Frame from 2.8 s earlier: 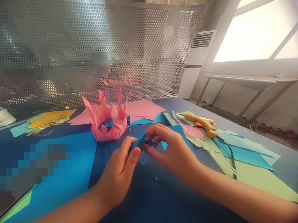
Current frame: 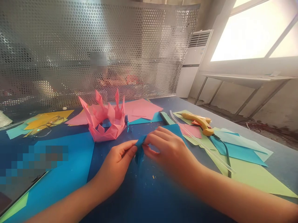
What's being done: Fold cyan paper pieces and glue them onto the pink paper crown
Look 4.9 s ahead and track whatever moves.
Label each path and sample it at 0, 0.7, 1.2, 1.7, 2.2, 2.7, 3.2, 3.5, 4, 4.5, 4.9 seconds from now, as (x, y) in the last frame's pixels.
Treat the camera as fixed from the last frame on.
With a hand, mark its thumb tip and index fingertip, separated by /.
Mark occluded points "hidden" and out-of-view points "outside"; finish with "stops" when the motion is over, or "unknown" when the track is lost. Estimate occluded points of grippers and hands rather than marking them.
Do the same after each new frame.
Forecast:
folded cyan paper piece: (140, 146) (137, 144) (138, 144) (137, 145) (131, 140) (132, 144) (131, 148) (131, 147) (134, 150) stops
left hand: (140, 144)/(146, 140) (136, 140)/(141, 133) (137, 141)/(141, 133) (136, 142)/(142, 134) (134, 137)/(138, 135) (135, 145)/(135, 152) (138, 150)/(136, 157) (143, 150)/(137, 154) (145, 153)/(142, 154) (144, 151)/(139, 160) (142, 148)/(141, 155)
right hand: (145, 140)/(147, 150) (144, 139)/(141, 144) (147, 134)/(146, 142) (145, 138)/(142, 142) (145, 143)/(134, 139) (140, 153)/(142, 151) (138, 153)/(147, 148) (140, 148)/(138, 139) (141, 147)/(137, 150) (140, 147)/(145, 147) (136, 145)/(137, 145)

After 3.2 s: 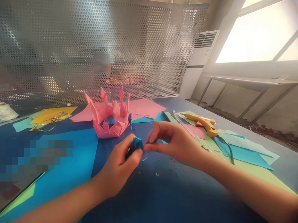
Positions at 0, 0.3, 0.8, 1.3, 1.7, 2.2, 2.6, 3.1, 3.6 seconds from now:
folded cyan paper piece: (136, 145) (137, 144) (140, 147) (139, 149) (138, 147) (137, 149) (136, 151) (136, 142) (139, 137)
left hand: (143, 148)/(141, 154) (148, 148)/(142, 152) (150, 151)/(147, 152) (149, 148)/(144, 158) (147, 146)/(145, 152) (147, 149)/(145, 154) (147, 152)/(142, 160) (145, 147)/(141, 148) (145, 144)/(140, 145)
right hand: (144, 150)/(153, 145) (146, 145)/(144, 136) (147, 144)/(143, 147) (146, 145)/(151, 144) (142, 142)/(143, 142) (143, 143)/(140, 146) (142, 150)/(143, 150) (144, 143)/(144, 145) (140, 142)/(144, 146)

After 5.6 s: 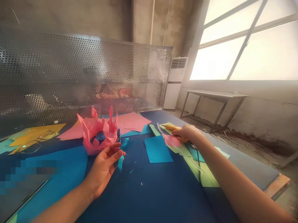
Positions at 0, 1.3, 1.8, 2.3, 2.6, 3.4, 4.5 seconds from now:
yellow hot glue gun: (176, 129) (181, 125) (181, 122) (174, 120) (172, 114) (143, 134) (146, 130)
right hand: (176, 129)/(179, 132) (181, 119)/(181, 119) (179, 123)/(180, 122) (174, 122)/(176, 121) (167, 121)/(168, 120) (144, 139)/(142, 136) (148, 132)/(147, 130)

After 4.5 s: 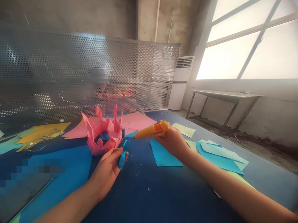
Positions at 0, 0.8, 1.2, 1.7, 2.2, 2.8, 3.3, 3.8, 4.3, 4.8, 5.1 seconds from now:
yellow hot glue gun: (154, 131) (150, 139) (153, 133) (149, 141) (151, 135) (149, 141) (152, 134) (148, 142) (154, 134) (149, 143) (154, 134)
right hand: (154, 133)/(154, 131) (153, 137)/(152, 138) (155, 133)/(156, 134) (152, 135)/(152, 139) (156, 132)/(154, 135) (153, 134)/(151, 138) (156, 131)/(156, 134) (153, 134)/(152, 140) (157, 129)/(157, 134) (153, 135)/(152, 140) (157, 129)/(157, 134)

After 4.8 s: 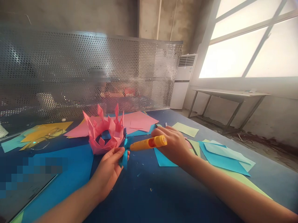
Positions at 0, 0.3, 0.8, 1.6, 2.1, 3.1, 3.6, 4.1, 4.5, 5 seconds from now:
yellow hot glue gun: (151, 143) (157, 133) (152, 141) (150, 149) (151, 143) (151, 164) (171, 121) (173, 129) (182, 138) (182, 139)
right hand: (156, 134)/(154, 139) (159, 129)/(159, 133) (158, 131)/(155, 137) (155, 136)/(154, 143) (156, 134)/(155, 140) (152, 150)/(155, 156) (170, 130)/(176, 132) (171, 133)/(176, 136) (172, 130)/(185, 137) (136, 153)/(133, 153)

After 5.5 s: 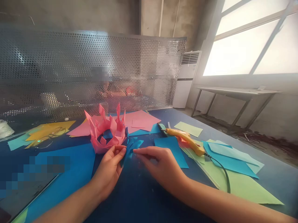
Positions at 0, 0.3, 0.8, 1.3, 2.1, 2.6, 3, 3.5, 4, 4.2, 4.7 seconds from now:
right hand: (138, 156)/(131, 155) (142, 168)/(130, 167) (141, 155)/(156, 167) (151, 139)/(165, 147) (146, 142)/(149, 152) (150, 144)/(150, 144) (138, 152)/(141, 158) (153, 131)/(152, 138) (144, 144)/(158, 145) (140, 147)/(152, 151) (142, 141)/(156, 153)

